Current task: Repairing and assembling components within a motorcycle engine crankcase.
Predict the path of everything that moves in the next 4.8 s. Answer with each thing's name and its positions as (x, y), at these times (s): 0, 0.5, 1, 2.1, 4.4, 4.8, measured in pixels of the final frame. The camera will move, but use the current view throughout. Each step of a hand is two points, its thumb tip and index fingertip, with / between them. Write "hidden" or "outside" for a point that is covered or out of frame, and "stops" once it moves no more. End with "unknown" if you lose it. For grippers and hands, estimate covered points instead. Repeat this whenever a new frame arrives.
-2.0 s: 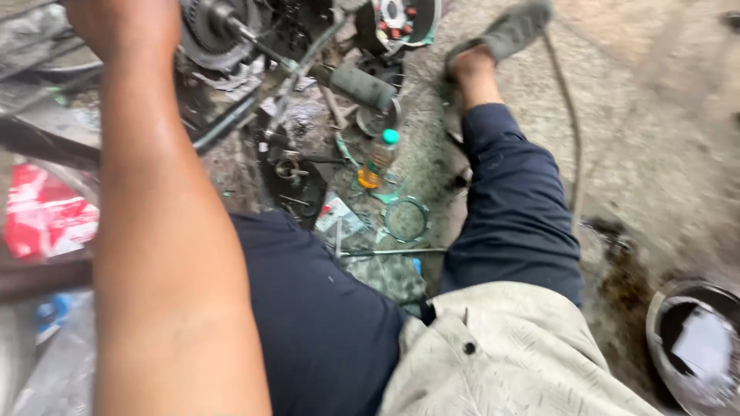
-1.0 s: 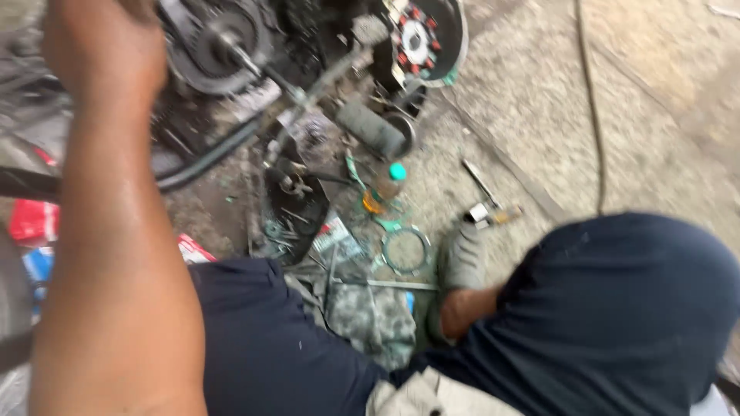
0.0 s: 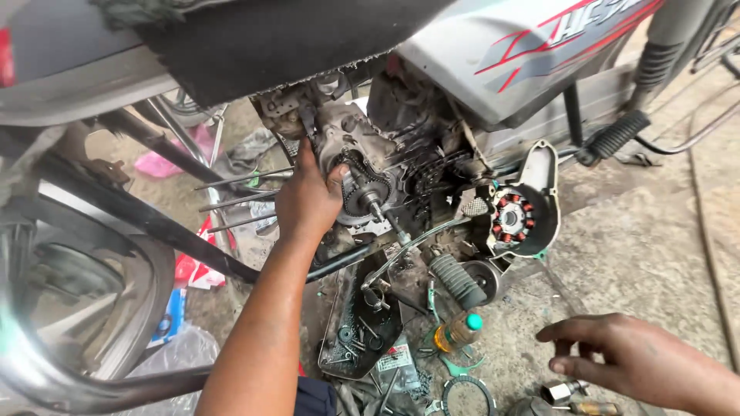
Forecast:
right hand: (549, 370)/(541, 342) outside/(572, 398) (588, 404)/(578, 377) (409, 240)/(413, 223) unknown

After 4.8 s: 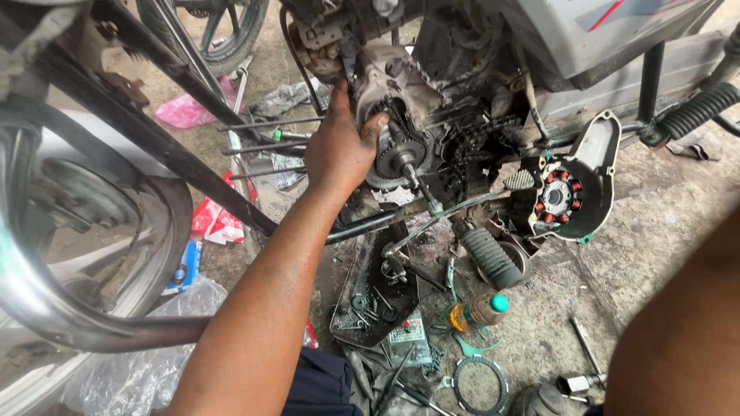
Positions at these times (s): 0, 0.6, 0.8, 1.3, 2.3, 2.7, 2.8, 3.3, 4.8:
right hand: (708, 6)/(676, 40) (400, 127)/(403, 122) (390, 122)/(392, 116) (389, 117)/(389, 117) (388, 116)/(379, 124) (389, 118)/(377, 126) (388, 116)/(377, 127) (386, 113)/(377, 126) (387, 122)/(391, 122)

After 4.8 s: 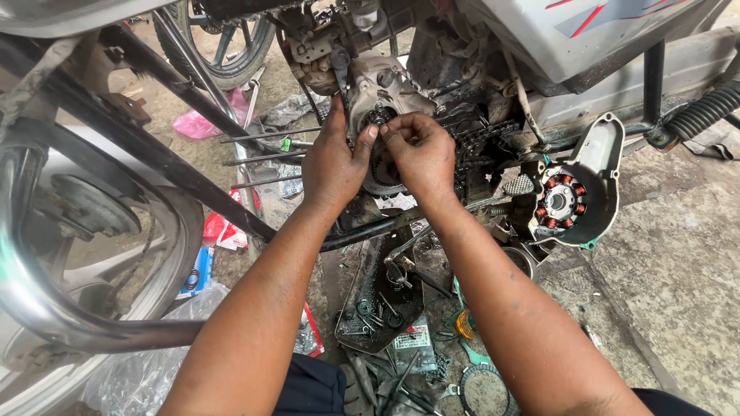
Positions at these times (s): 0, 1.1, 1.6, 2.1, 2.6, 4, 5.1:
left hand: (377, 129)/(332, 98) (373, 131)/(329, 97) (375, 129)/(331, 98) (379, 131)/(333, 98) (382, 132)/(332, 96) (394, 124)/(360, 98) (377, 136)/(337, 103)
right hand: (385, 130)/(389, 130) (387, 130)/(387, 126) (386, 126)/(392, 121) (389, 127)/(398, 121) (387, 124)/(397, 123) outside (460, 243)/(401, 210)

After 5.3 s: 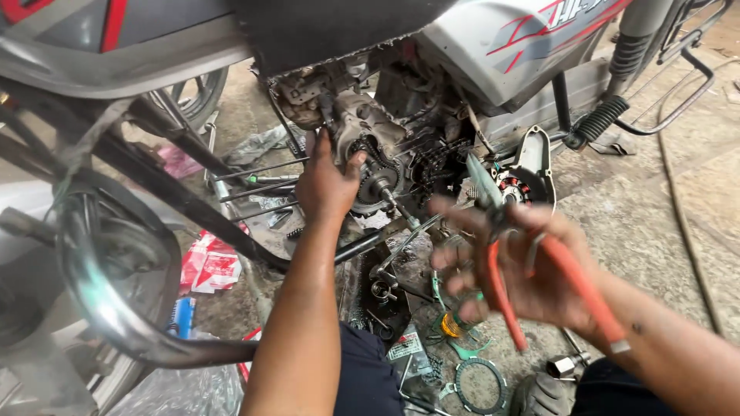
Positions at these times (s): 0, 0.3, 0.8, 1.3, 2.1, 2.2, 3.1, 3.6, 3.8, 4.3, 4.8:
orange-handled circlip pliers: (515, 237) (489, 256) (400, 200) (399, 201) (401, 199) (402, 200) (401, 198) (395, 192) (392, 191) (399, 190) (400, 188)
right hand: (498, 221)/(429, 226) (490, 284)/(464, 268) (397, 206)/(397, 187) (400, 192)/(390, 183) (400, 193)/(393, 180) (400, 194)/(392, 180) (390, 200)/(393, 178) (384, 194)/(395, 174) (384, 193)/(397, 174) (395, 186)/(403, 190) (403, 204)/(401, 179)

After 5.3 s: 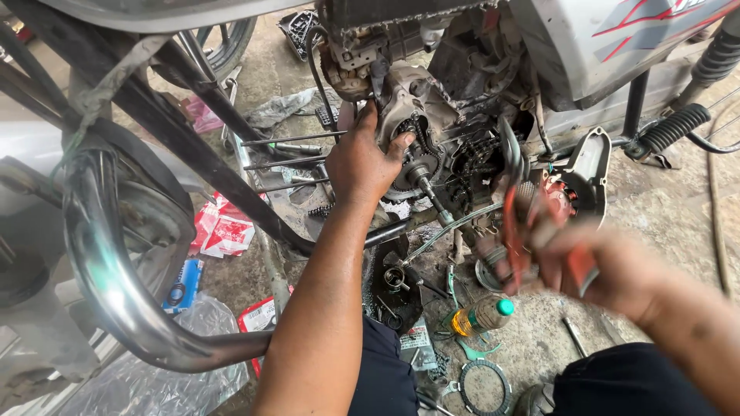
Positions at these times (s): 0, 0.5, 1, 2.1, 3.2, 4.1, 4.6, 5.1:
orange-handled circlip pliers: (523, 202) (456, 205) (447, 193) (463, 178) (467, 168) (475, 154) stops
left hand: (413, 138)/(369, 106) (416, 137)/(369, 105) (415, 140)/(368, 108) (419, 139)/(382, 121) (413, 138)/(372, 108) stops
right hand: (526, 244)/(491, 215) (463, 225)/(459, 194) (451, 211)/(449, 181) (458, 190)/(458, 166) (462, 165)/(456, 174) (478, 148)/(476, 157) (491, 158)/(475, 144) (504, 179)/(471, 161)

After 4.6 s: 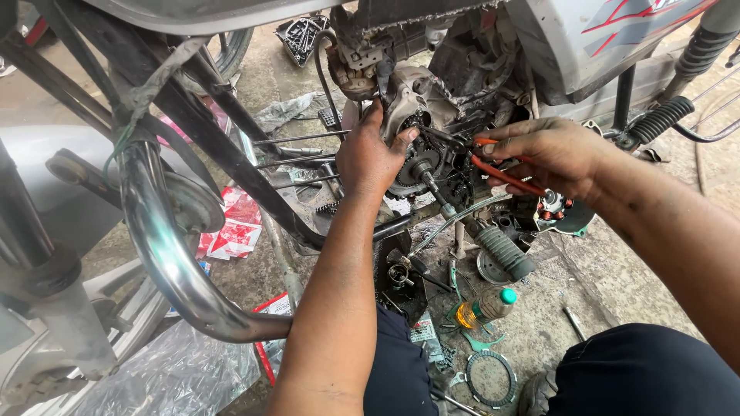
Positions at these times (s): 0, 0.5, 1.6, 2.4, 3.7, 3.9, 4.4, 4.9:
orange-handled circlip pliers: (480, 151) (482, 152) (455, 190) (465, 183) (473, 176) stops
left hand: (418, 134)/(376, 105) (418, 133)/(374, 104) (425, 136)/(376, 106) (426, 137)/(376, 106) (428, 135)/(390, 113) (429, 137)/(388, 109) (425, 136)/(381, 105) (425, 135)/(381, 105)
right hand: (494, 153)/(477, 140) (507, 172)/(474, 156) (456, 222)/(449, 187) (464, 207)/(462, 165) (467, 193)/(465, 160) (469, 190)/(467, 157) (465, 185)/(463, 158) (461, 183)/(460, 156)

